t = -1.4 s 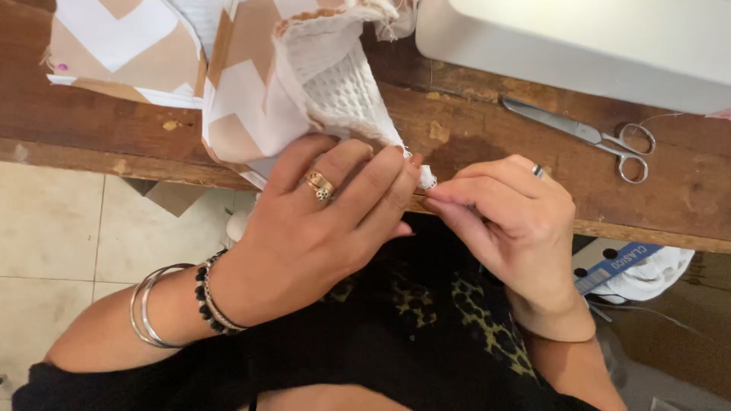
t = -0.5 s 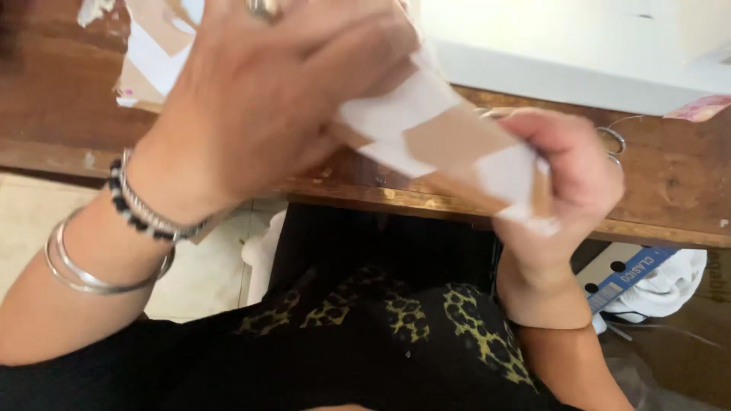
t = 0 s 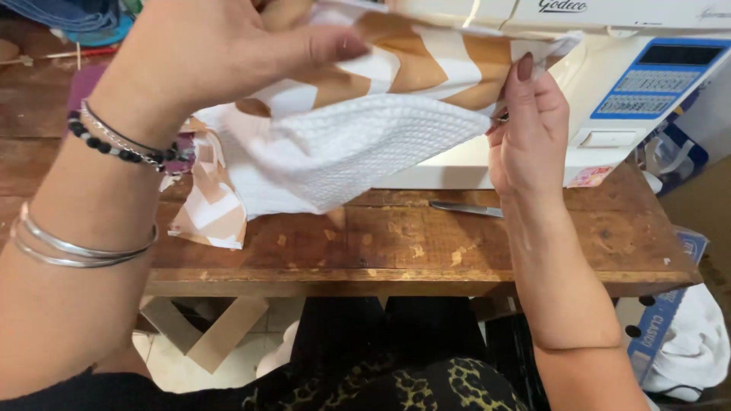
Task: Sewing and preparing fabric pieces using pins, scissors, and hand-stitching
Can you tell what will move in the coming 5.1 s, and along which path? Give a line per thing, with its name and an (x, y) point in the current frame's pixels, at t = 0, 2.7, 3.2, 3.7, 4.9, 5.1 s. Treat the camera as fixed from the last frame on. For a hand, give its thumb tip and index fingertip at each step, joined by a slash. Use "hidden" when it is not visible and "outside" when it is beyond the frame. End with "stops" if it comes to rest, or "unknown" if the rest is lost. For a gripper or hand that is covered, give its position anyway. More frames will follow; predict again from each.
beige chevron and white waffle fabric piece: (377, 108) (362, 139) (303, 217) (295, 244) (320, 262) (319, 262)
right hand: (523, 64)/(497, 69) (520, 119)/(519, 126) (332, 289)/(326, 293) (347, 321)/(343, 319) (373, 324)/(370, 322) (370, 329)/(367, 327)

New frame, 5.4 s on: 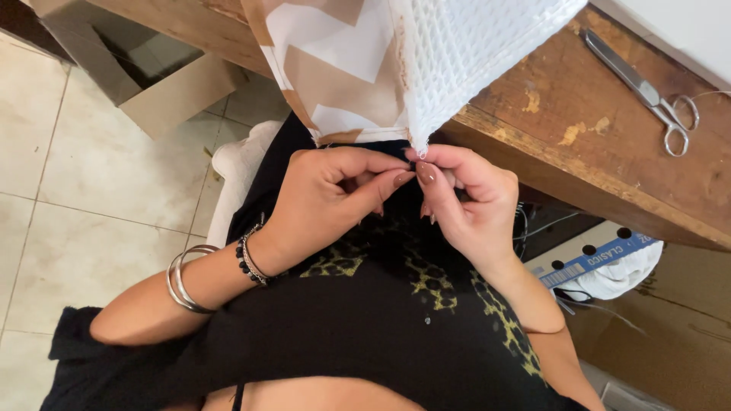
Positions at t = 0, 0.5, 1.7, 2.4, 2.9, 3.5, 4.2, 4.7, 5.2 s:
beige chevron and white waffle fabric piece: (397, 63) (397, 62) outside outside outside (402, 44) (394, 62) (395, 53) (395, 47)
left hand: (402, 176)/(408, 165) (394, 185)/(403, 179) (420, 180)/(426, 173) (418, 172)/(426, 162) (420, 170)/(428, 161) (429, 207)/(399, 212) (412, 168)/(422, 163) (411, 188)/(409, 183) (413, 162)/(421, 164)
right hand: (422, 166)/(415, 156) (418, 164)/(415, 158) outside (670, 100)/(675, 84) (693, 176)/(694, 166) (484, 188)/(484, 170) (411, 182)/(391, 190) (409, 160)/(406, 154) (409, 176)/(396, 193)

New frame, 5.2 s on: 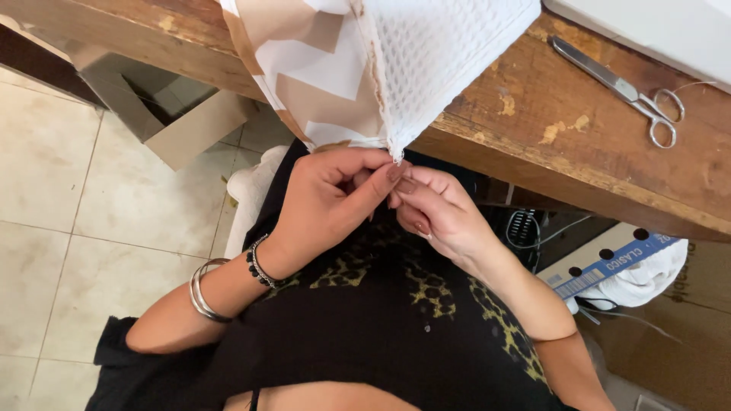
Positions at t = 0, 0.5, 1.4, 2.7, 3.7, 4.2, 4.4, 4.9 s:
beige chevron and white waffle fabric piece: (371, 66) (372, 64) (365, 57) (360, 64) (361, 64) outside outside outside
left hand: (396, 167)/(404, 169) (390, 191)/(381, 191) (384, 165)/(389, 161) (373, 182)/(377, 179) (372, 188)/(375, 187) (377, 198)/(379, 190) (376, 202)/(379, 209) (384, 165)/(389, 157)
right hand: (399, 183)/(388, 200) (397, 167)/(392, 165) (406, 182)/(394, 189) (385, 165)/(379, 159) (392, 166)/(382, 162) (390, 166)/(383, 163) (392, 168)/(380, 161) (377, 197)/(379, 192)

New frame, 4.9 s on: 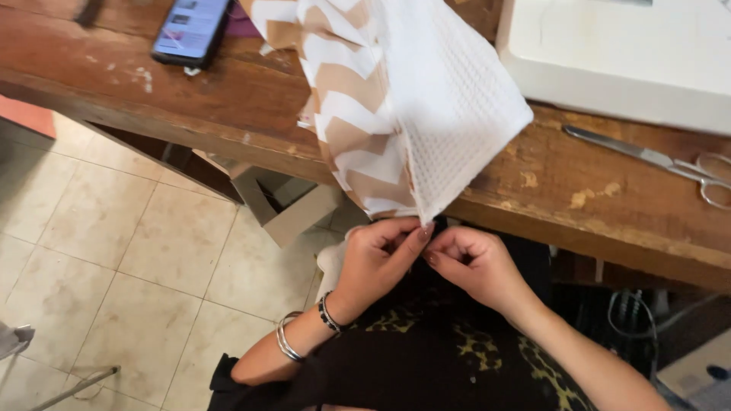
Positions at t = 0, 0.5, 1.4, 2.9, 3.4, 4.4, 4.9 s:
beige chevron and white waffle fabric piece: (400, 108) (403, 152) (406, 153) (406, 149) (405, 153) (403, 155) (410, 156)
left hand: (425, 230)/(429, 224) (426, 235)/(422, 232) (422, 246)/(423, 244) (414, 228)/(420, 224) (420, 227)/(422, 223) (412, 232)/(415, 229) (412, 230)/(416, 225)
right hand: (429, 259)/(430, 255) (435, 248)/(432, 236) (429, 232)/(427, 231) (432, 257)/(430, 256) (428, 261)/(428, 261) (442, 249)/(439, 236) (436, 232)/(432, 225)

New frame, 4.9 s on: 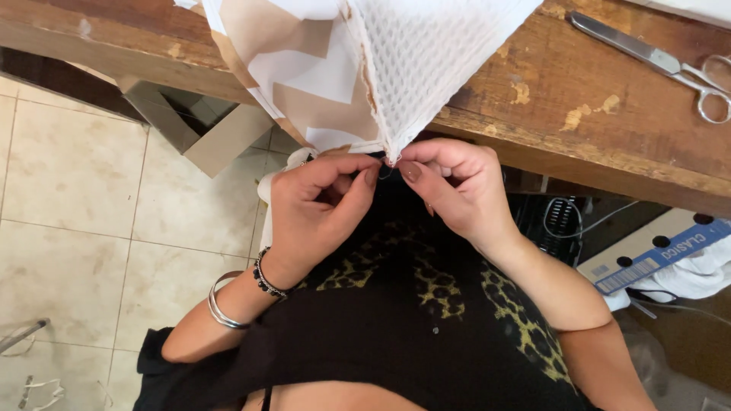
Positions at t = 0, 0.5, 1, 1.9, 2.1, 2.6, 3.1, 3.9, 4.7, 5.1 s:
left hand: (372, 172)/(377, 166) (397, 196)/(406, 195) (396, 205)/(405, 199) (379, 178)/(380, 166) (379, 170)/(384, 164) (381, 169)/(386, 167) (379, 173)/(383, 173) (372, 175)/(381, 176) (375, 181)/(382, 178) (374, 181)/(382, 180)
right hand: (402, 174)/(397, 164) (400, 172)/(395, 166) (391, 168)/(383, 168) (390, 190)/(388, 182) (390, 188)/(387, 181) (393, 189)/(390, 184) (408, 174)/(401, 162) (391, 169)/(389, 161) stops

